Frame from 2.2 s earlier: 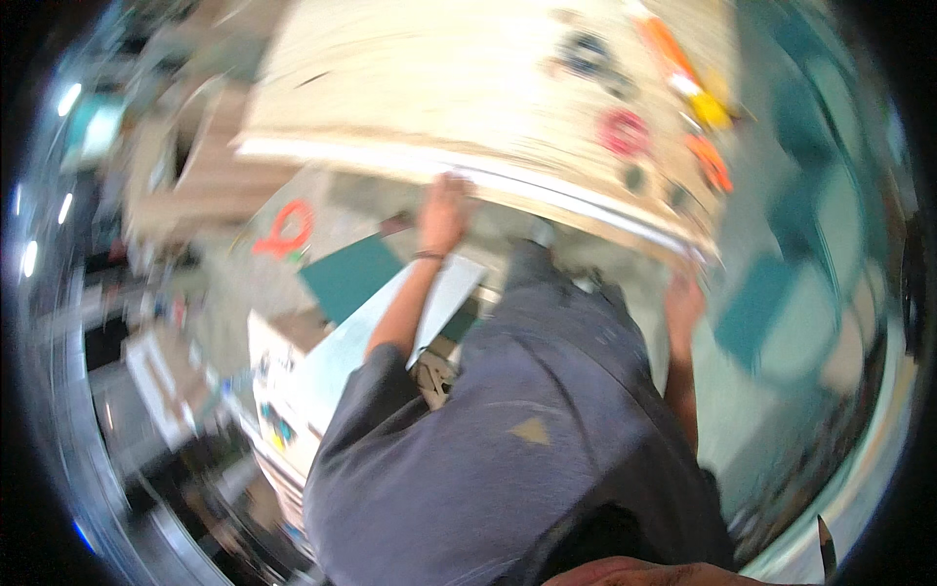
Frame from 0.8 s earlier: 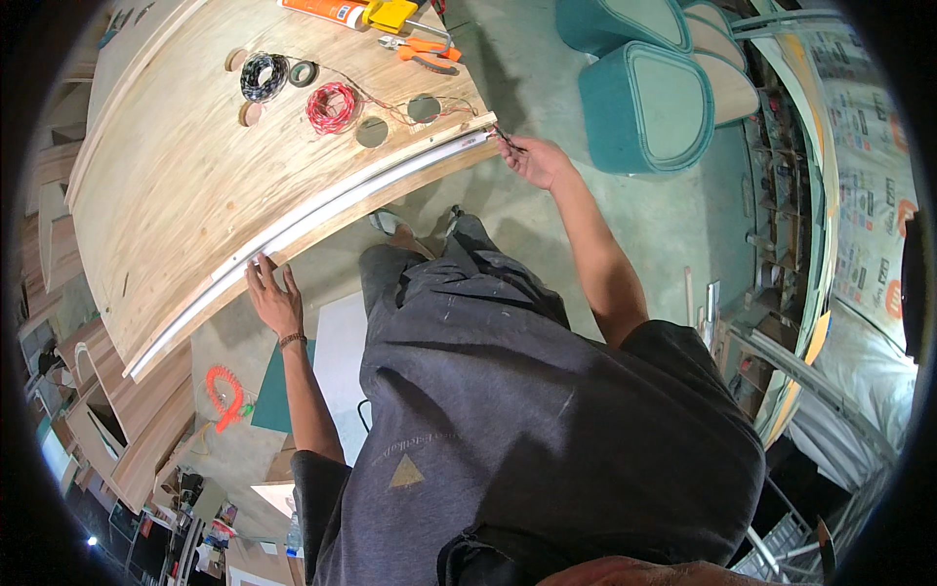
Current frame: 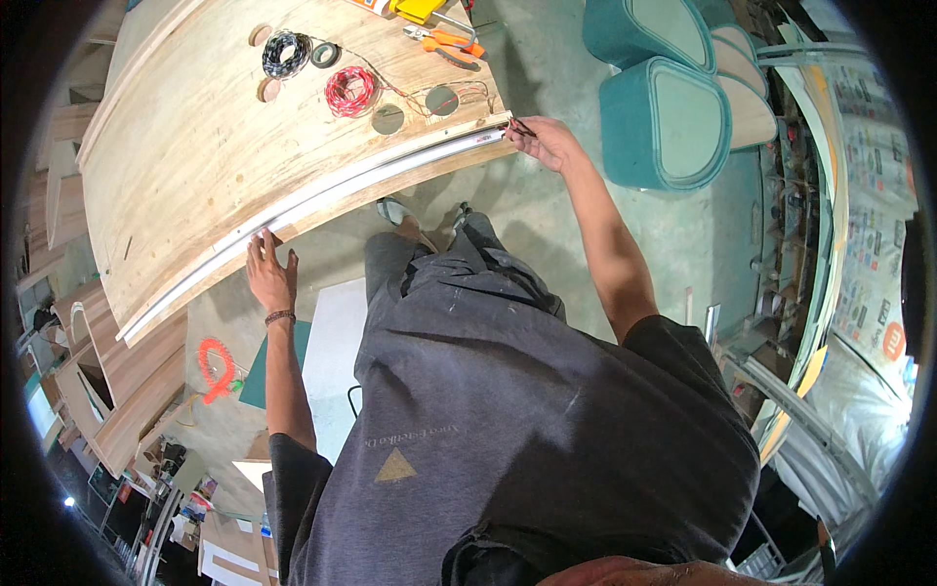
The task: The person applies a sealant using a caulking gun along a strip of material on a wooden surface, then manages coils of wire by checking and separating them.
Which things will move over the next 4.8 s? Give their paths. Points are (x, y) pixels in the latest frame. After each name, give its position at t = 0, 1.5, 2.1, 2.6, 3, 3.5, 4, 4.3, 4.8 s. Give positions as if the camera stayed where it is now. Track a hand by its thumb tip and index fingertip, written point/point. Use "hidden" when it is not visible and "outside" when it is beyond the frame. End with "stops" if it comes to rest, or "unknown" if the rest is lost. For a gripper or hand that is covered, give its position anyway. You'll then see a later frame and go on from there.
long white LED strip: (290, 215) (300, 211) (286, 214) (290, 217) (297, 210) (305, 194) (242, 235) (215, 256) (223, 255)
left hand: (289, 255)/(264, 227) (362, 225)/(344, 189) (395, 208)/(384, 170) (403, 207)/(390, 168) (418, 203)/(418, 162) (428, 196)/(426, 156) (256, 247)/(235, 249) (193, 281)/(180, 284) (205, 291)/(180, 290)
right hand: (520, 121)/(511, 125) (475, 137)/(495, 136) (471, 138)/(484, 132) (470, 138)/(485, 130) (476, 140)/(487, 138) (492, 138)/(494, 131) (513, 122)/(510, 124) (492, 148)/(500, 145) (317, 196)/(326, 202)

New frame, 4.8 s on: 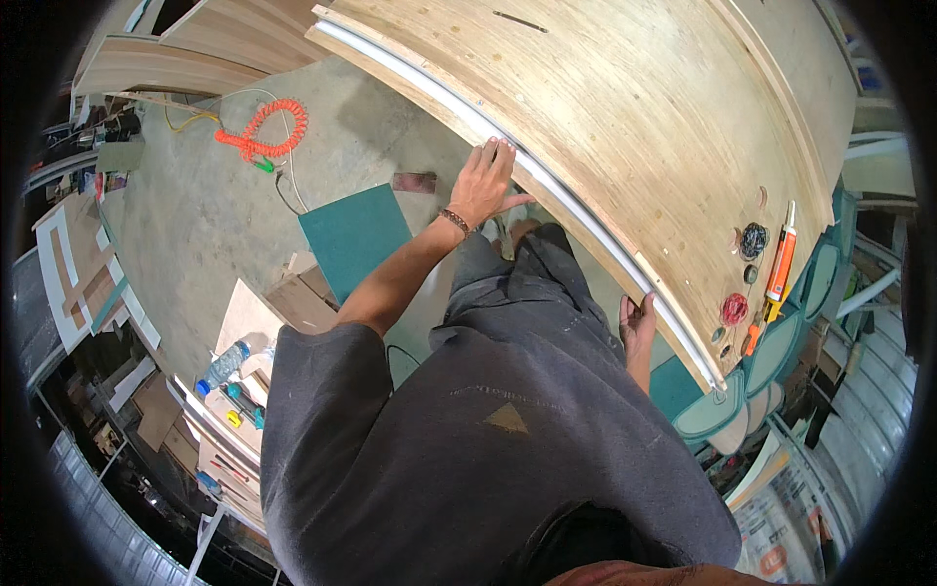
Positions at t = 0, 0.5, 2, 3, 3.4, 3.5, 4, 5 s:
long white LED strip: (564, 195) (548, 178) (516, 155) (501, 132) (499, 136) (500, 137) (518, 145) (561, 206)
left hand: (531, 197)/(509, 147) (458, 111)/(430, 89) (359, 44)/(358, 48) (343, 43)/(347, 48) (342, 42)/(349, 47) (345, 43)/(350, 47) (341, 43)/(349, 45) (318, 32)/(318, 29)
right hand: (654, 292)/(642, 289) (655, 295)/(646, 290) (593, 237)/(591, 236) (485, 135)/(486, 139) (474, 128)/(471, 133) (475, 130)/(471, 134) (361, 83)/(374, 73) (506, 188)/(540, 174)

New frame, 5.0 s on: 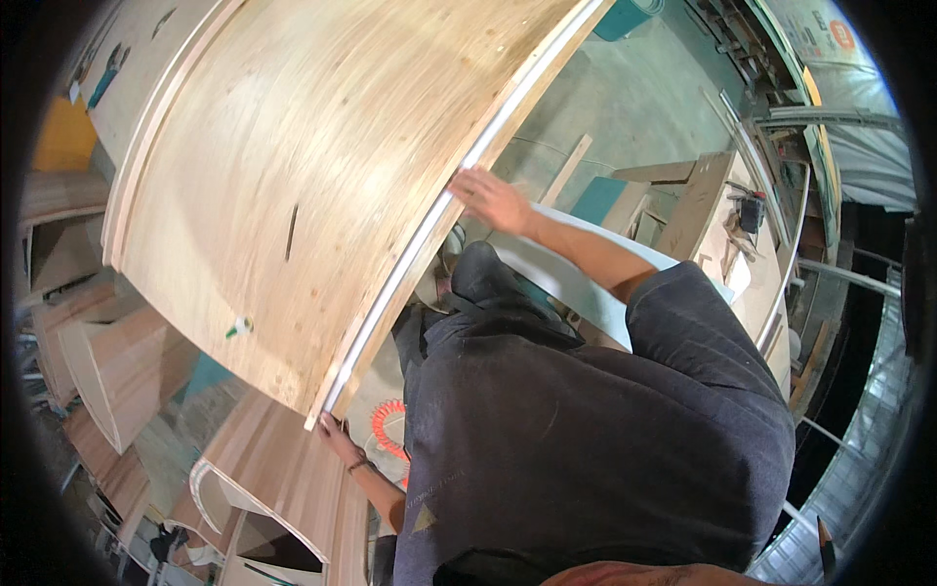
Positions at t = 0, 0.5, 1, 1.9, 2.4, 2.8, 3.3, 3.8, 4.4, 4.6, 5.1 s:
long white LED strip: (471, 158) (484, 125) (462, 145) (514, 88) (506, 87) (497, 90) (508, 64) (517, 59) (524, 61) (513, 74) (522, 97)
left hand: (323, 415)/(318, 415) (461, 208)/(466, 177) (482, 176)/(485, 145) (573, 44)/(575, 28) (571, 41)/(576, 23) (570, 42)/(575, 24) (590, 35)/(593, 16) (613, 39)/(614, 25) (602, 19)/(607, 6) (595, 20)/(598, 10) (603, 20)/(602, 9)
right hand: (465, 215)/(448, 186) (518, 124)/(506, 98) (528, 112)/(518, 89) (604, 28)/(602, 7) (602, 25)/(597, 9) (602, 24)/(593, 10) (649, 84)/(639, 72) (687, 206)/(686, 193) (642, 102)/(645, 104) (607, 9)/(607, 22) (589, 3)/(597, 13)

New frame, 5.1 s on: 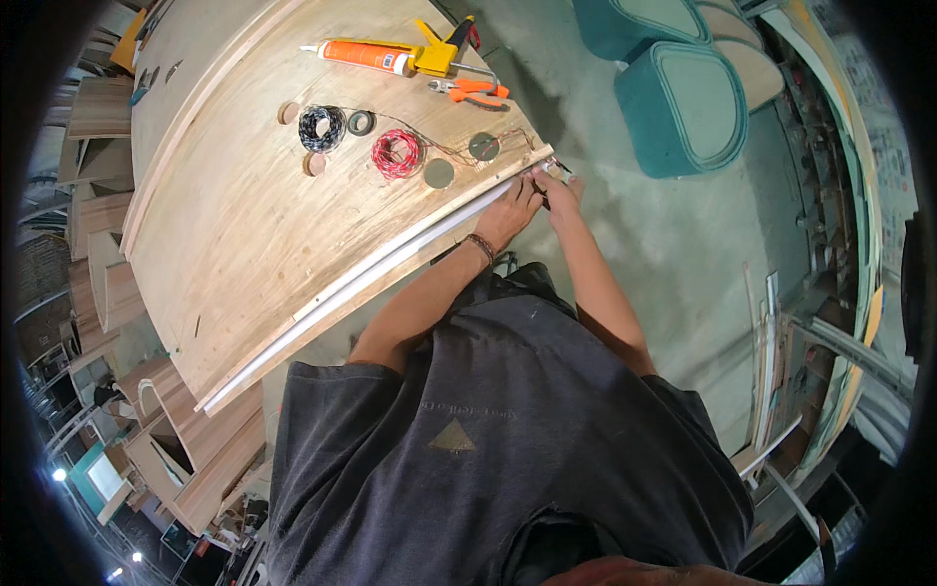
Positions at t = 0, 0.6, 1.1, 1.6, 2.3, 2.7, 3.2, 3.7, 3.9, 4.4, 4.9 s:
long white LED strip: (322, 311) (434, 233) stops
orange and yellow caulking gun: (406, 62) (406, 62) (406, 62) (386, 41) (341, 18) (340, 28) stops
orange-handled pliers: (473, 92) (473, 92) (470, 93) (430, 65) (390, 20) stops
left hand: (523, 207)/(531, 190) (519, 159)/(509, 159) (478, 136)/(468, 134) (491, 145)/(489, 151) (525, 132)/(511, 143) (561, 129)/(554, 142) (567, 172)/(560, 184) (567, 168)/(559, 174) (567, 170)/(559, 174) (570, 169)/(557, 178) (580, 181)/(562, 192)
right hand: (531, 169)/(563, 175) (587, 133)/(594, 130) (485, 108)/(482, 73) (447, 76)/(419, 53) (406, 25)/(377, 0) (479, 95)/(478, 92) (509, 147)/(487, 135) (531, 109)/(505, 101) (557, 133)/(513, 142) (574, 114)/(561, 137) (568, 125)/(558, 126)

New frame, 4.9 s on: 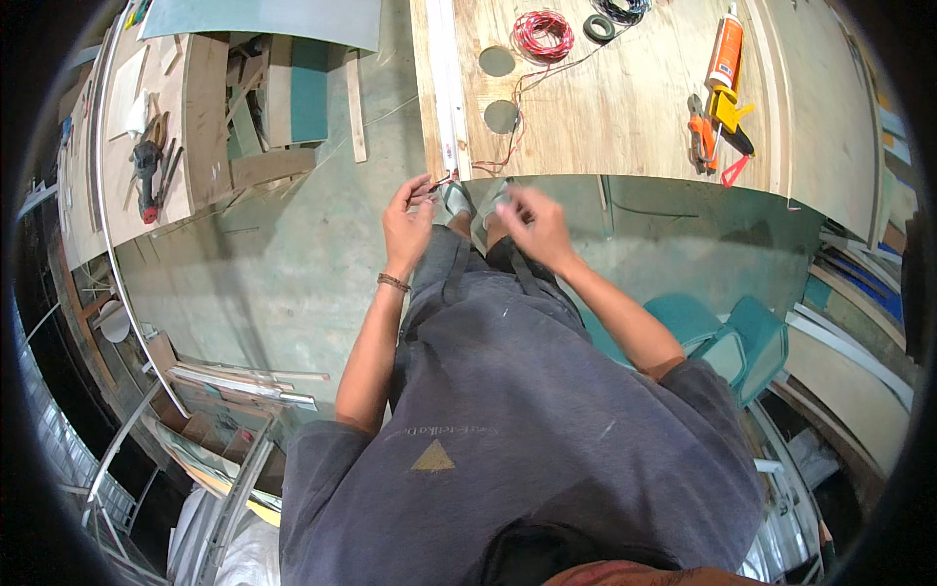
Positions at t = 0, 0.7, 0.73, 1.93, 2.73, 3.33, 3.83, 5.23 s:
twisted red and black wire: (511, 148) (528, 141) (527, 142) (508, 134) (517, 142) (527, 143) (532, 148) (507, 146)
left hand: (431, 201)/(428, 177) (447, 171)/(448, 174) (446, 169)/(450, 173) (455, 171)/(456, 170) (456, 174)/(462, 140) (452, 172)/(459, 141) (452, 171)/(460, 141) (457, 168)/(458, 157)
right hand: (496, 215)/(500, 206) (524, 129)/(517, 142) (525, 127)/(518, 142) (488, 139)/(491, 147) (509, 135)/(509, 145) (522, 139)/(527, 150) (528, 141)/(532, 153) (504, 153)/(506, 149)

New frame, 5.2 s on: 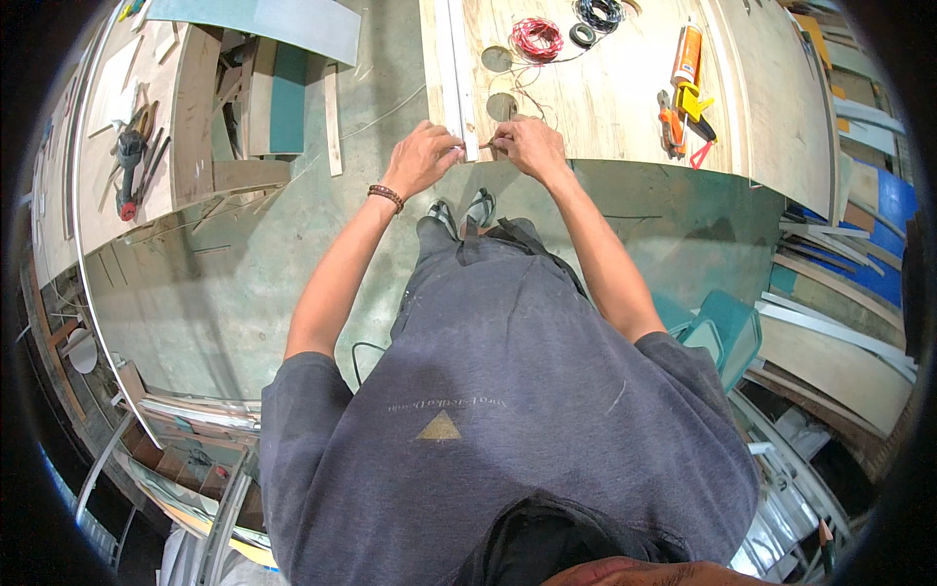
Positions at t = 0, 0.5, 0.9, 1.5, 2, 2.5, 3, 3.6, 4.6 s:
twisted red and black wire: (505, 135) (510, 129) (511, 132) (513, 130) (506, 129) (528, 137) (514, 130) (514, 125) (520, 122)
right hand: (499, 144)/(500, 141) (508, 134)/(508, 128) (501, 153)/(501, 143) (506, 149)/(505, 146) (500, 140)/(503, 135) (537, 140)/(540, 136) (501, 158)/(502, 148) (498, 151)/(498, 145) (508, 149)/(508, 139)

